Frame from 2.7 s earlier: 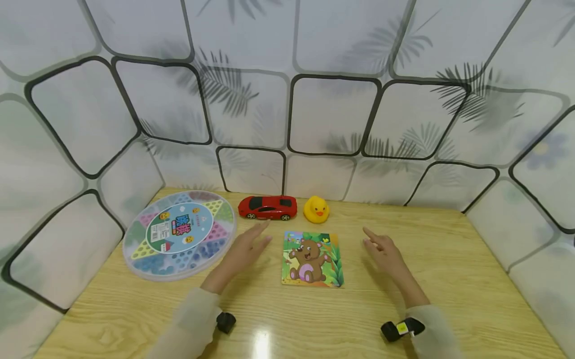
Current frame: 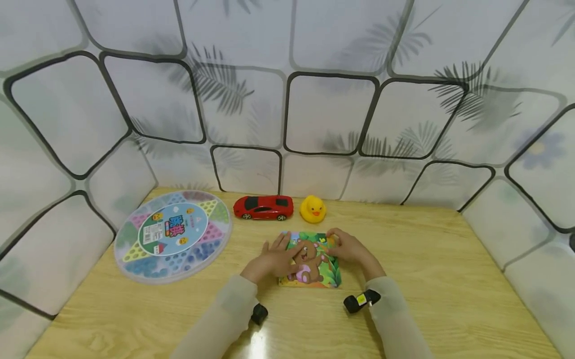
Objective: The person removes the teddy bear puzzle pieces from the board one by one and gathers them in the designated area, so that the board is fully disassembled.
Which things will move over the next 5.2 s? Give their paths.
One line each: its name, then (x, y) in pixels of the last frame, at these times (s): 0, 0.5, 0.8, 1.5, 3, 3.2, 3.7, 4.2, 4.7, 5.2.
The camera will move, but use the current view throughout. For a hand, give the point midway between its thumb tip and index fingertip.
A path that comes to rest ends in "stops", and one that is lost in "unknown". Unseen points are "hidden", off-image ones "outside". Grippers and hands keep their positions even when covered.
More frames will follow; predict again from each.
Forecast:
green corner puzzle piece with yellow flower: (323, 239) (323, 239) (324, 239) (329, 240) (344, 237) (351, 236) stops
right hand: (327, 244) (324, 243) (324, 242) (327, 240) (347, 233) (354, 231) (360, 232) (359, 231) (358, 233) (355, 235)

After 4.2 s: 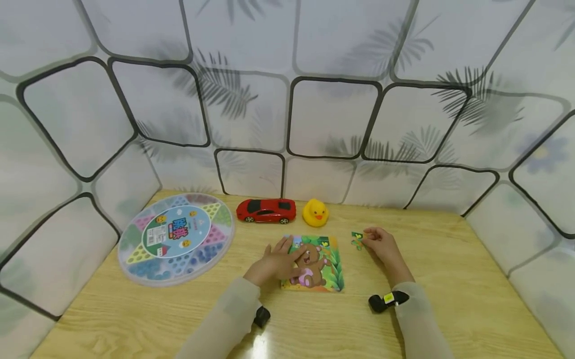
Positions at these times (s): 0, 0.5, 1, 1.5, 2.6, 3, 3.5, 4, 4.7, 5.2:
right hand: (362, 235) (361, 237) (358, 239) (341, 241) (317, 249) stops

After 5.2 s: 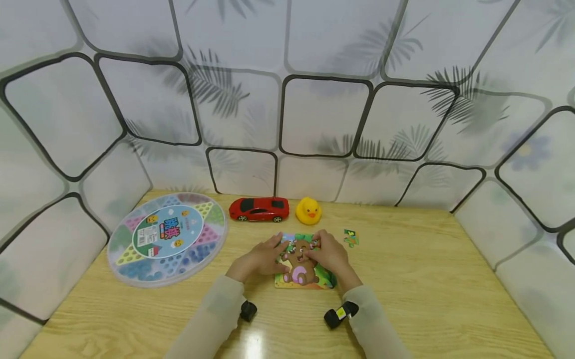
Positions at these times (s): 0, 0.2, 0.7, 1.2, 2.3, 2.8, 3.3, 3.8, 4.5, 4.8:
puzzle piece with brown bear forehead: (304, 241) (303, 241) (304, 240) (306, 241) (352, 236) (372, 237) stops
right hand: (309, 246) (309, 246) (310, 242) (312, 242) (360, 233) (379, 232) (382, 234) (383, 233) (370, 231) (354, 233)

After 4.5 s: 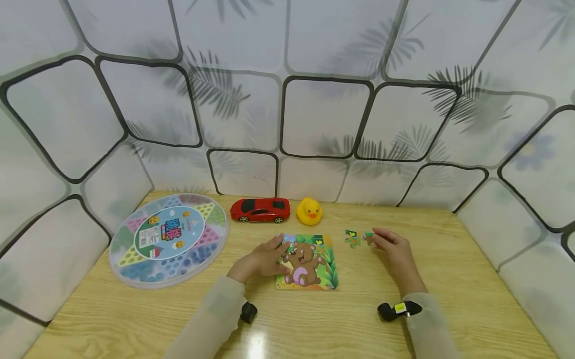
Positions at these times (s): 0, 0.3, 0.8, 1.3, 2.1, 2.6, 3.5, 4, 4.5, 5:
right hand: (372, 232) (355, 234) (328, 240) (307, 242) (296, 245) (295, 244) (296, 241) (295, 240) (295, 242) (301, 240)

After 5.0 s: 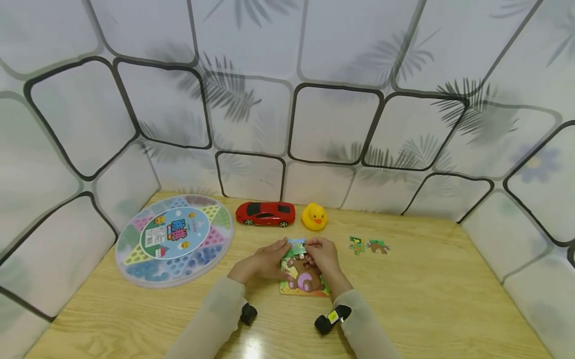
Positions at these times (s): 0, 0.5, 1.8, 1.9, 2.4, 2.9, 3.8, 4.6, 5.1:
blue and green corner puzzle piece: (297, 246) (304, 243) (359, 240) (367, 239) (397, 242) (401, 247) stops
right hand: (305, 245) (310, 244) (365, 241) (371, 240) (403, 243) (406, 245) (405, 248) (407, 248) (402, 247)

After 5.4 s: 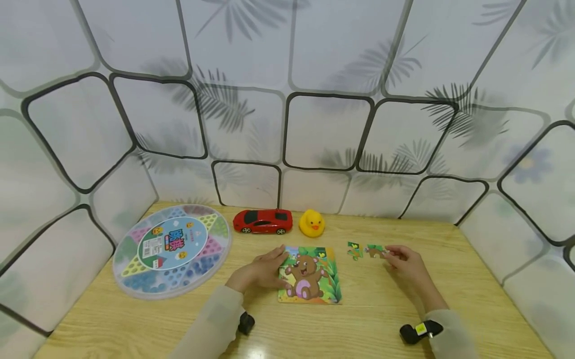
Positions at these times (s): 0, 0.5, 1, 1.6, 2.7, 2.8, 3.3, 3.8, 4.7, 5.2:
puzzle piece with bear paw and leaves: (324, 272) (324, 272) (324, 272) (324, 272) (325, 271) (325, 270) (325, 269) (326, 267) (329, 270) (340, 270)
right hand: (385, 250) (360, 256) (333, 267) (329, 271) (329, 271) (328, 271) (330, 269) (330, 267) (332, 265) (344, 263)

